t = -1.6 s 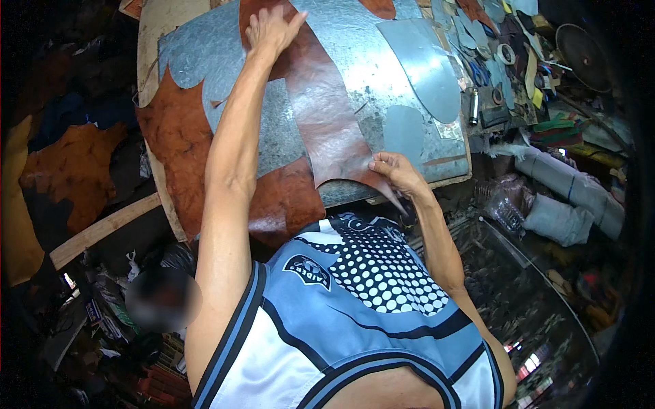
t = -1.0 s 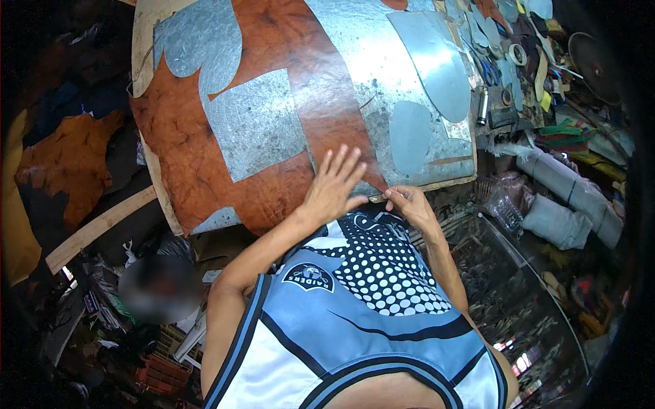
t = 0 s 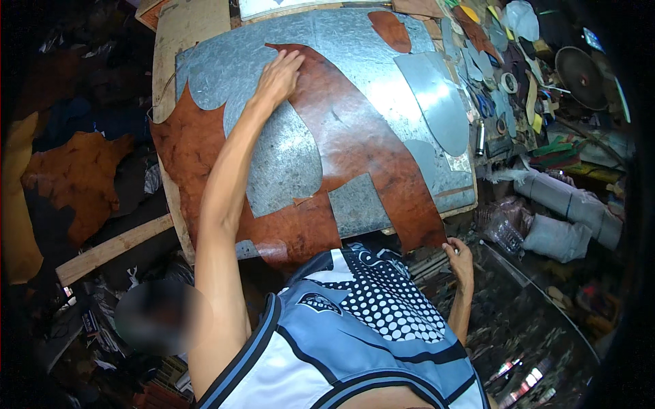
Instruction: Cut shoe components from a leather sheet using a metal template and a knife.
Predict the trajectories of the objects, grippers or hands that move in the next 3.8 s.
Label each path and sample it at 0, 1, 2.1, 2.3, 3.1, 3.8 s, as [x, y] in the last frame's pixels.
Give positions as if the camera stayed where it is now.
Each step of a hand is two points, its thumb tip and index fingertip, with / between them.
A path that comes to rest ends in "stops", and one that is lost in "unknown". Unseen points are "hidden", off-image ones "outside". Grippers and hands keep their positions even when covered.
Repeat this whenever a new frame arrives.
long brown leather piece with a side branch: [358, 138] [292, 12] [324, 70] [324, 70] [312, 64] [298, 69]
small oval metal template: [422, 164] [422, 164] [422, 210] [469, 134] [411, 33] [411, 33]
left hand: [298, 72]/[299, 54] [246, 68]/[248, 69] [395, 228]/[398, 198] [402, 233]/[406, 209] [296, 145]/[275, 141] [289, 161]/[278, 159]
right hand: [446, 246]/[447, 244] [493, 105]/[489, 95] [426, 233]/[423, 227] [466, 161]/[460, 156] [448, 90]/[446, 84] [474, 68]/[484, 69]

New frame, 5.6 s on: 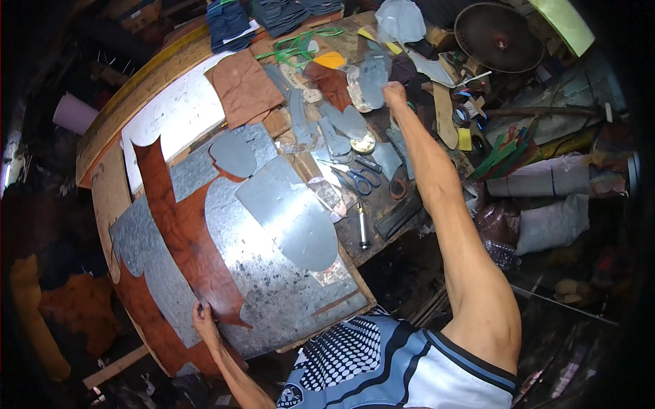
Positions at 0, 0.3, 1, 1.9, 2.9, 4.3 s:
long brown leather piece with a side branch: [184, 233] [199, 227] [208, 257] [202, 257] stops
notched rounded metal template: [374, 80] [398, 73] [264, 285] [232, 306] [232, 308] [229, 312]
left hand: [206, 304]/[200, 300] [220, 298]/[211, 290] [239, 320]/[223, 308] [253, 322]/[235, 309] [251, 322]/[233, 311] [244, 331]/[230, 319]
right hand: [381, 83]/[383, 80] [404, 92]/[401, 86] [290, 283]/[291, 274] [265, 300]/[259, 285] [266, 303]/[257, 288] [339, 224]/[346, 210]

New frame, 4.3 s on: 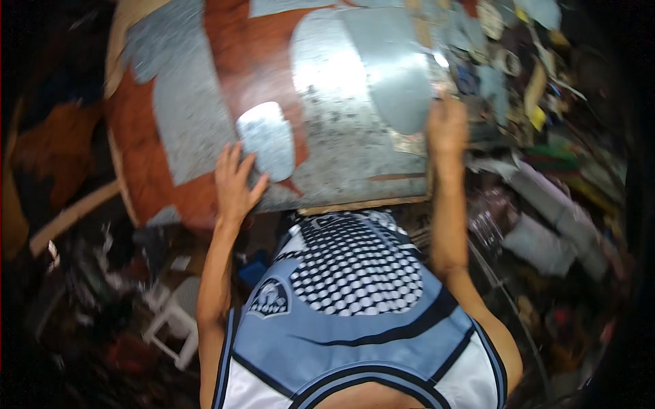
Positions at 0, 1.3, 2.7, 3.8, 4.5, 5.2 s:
metal-handled cutting knife: hidden [256, 154] [273, 176] [290, 177] [297, 166] [290, 149]
left hand: [262, 175]/[252, 155] [323, 139]/[314, 117] [319, 143]/[302, 128] [285, 150]/[284, 122] [282, 157]/[280, 128] [284, 165]/[278, 133]
right hand: [432, 103]/[441, 96] [270, 153]/[267, 137] [299, 172]/[297, 161] [317, 167]/[303, 162] [324, 153]/[307, 155] [313, 132]/[298, 139]

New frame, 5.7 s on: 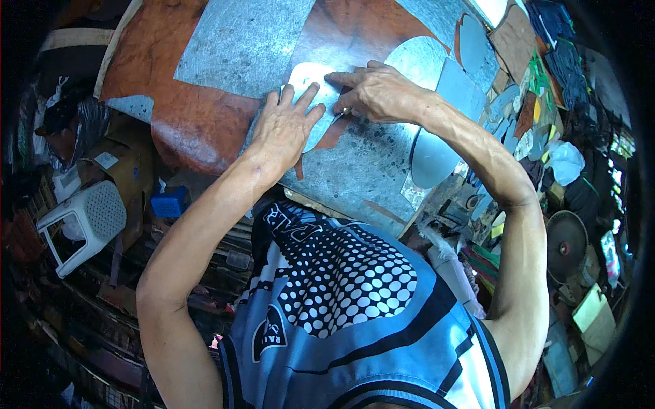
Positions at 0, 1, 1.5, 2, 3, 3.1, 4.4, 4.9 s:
metal-handled cutting knife: [346, 108] [341, 85] [309, 86] [311, 85] [315, 61] [315, 61] [351, 81] [359, 93]
left hand: [295, 133]/[318, 105] [303, 137]/[316, 103] [307, 160]/[319, 109] [303, 152]/[317, 110] [306, 137]/[318, 113] stops
right hand: [362, 110]/[342, 109] [350, 91]/[338, 78] [318, 90]/[307, 79] [328, 87]/[309, 78] [328, 58]/[310, 58] [329, 57]/[311, 57] [357, 85]/[348, 72] [363, 97]/[358, 84]

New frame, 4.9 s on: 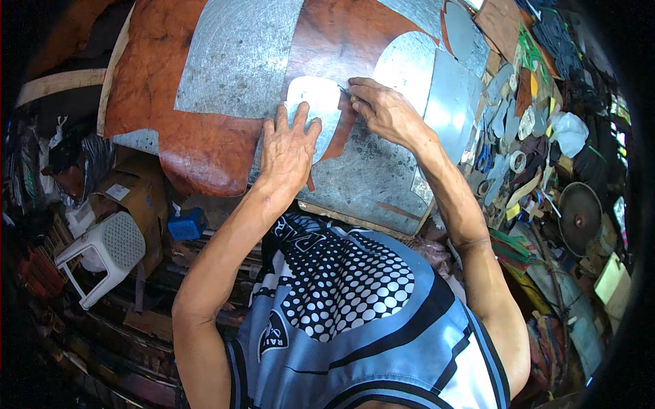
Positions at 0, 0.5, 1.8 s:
metal-handled cutting knife: [354, 98] [352, 116] [358, 123]
left hand: [308, 147]/[315, 119] [309, 144]/[324, 117] [301, 113]/[271, 89]
right hand: [359, 102]/[352, 90] [350, 115]/[351, 103] [347, 126]/[351, 108]

